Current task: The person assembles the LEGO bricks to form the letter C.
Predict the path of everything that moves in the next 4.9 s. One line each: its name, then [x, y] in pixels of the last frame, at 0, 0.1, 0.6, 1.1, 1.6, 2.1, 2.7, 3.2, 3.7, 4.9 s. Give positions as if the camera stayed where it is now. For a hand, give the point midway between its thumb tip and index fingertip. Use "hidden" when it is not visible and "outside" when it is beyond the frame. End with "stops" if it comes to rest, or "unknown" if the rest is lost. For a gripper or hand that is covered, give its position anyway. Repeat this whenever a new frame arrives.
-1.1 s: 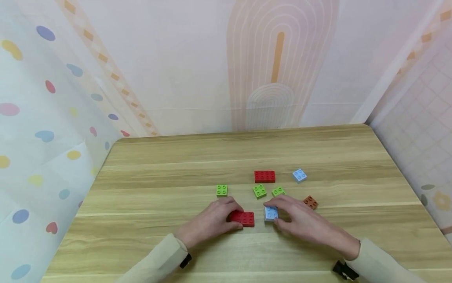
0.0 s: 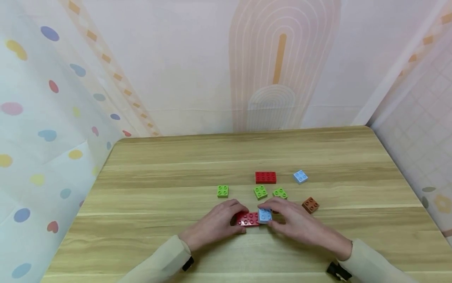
left hand: [237, 220] [236, 220] [235, 219] [235, 219] [235, 219] [235, 220] [235, 220] [239, 219] [234, 206] [216, 188]

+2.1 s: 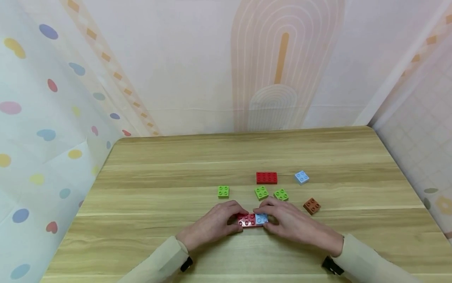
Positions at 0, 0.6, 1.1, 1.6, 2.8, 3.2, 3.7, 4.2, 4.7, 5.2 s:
light blue 2x2 LEGO brick: [261, 219] [262, 219] [267, 217] stops
lime green 2x2 LEGO brick: [224, 191] [224, 191] [224, 191] [224, 191] [224, 191] [224, 192] [224, 193] [230, 195] [239, 202] [244, 208]
left hand: [236, 221] [236, 221] [240, 220] [235, 207] [217, 188] [215, 191] [215, 191] [221, 194] [231, 201] [235, 206]
right hand: [248, 219] [248, 218] [252, 215] [256, 215] stops

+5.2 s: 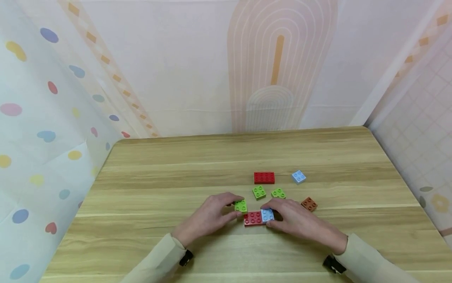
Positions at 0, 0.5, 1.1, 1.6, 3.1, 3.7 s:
lime green 2x2 LEGO brick: [241, 207] [243, 211] [244, 215] [244, 217] [245, 213] [245, 213]
left hand: [232, 205] [235, 210] [236, 215] [236, 217] [238, 213] [235, 212]

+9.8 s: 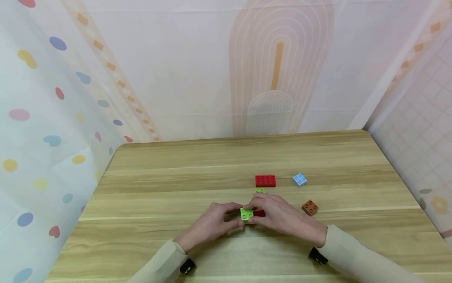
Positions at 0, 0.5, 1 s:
right hand: [236, 215] [244, 203] [251, 195]

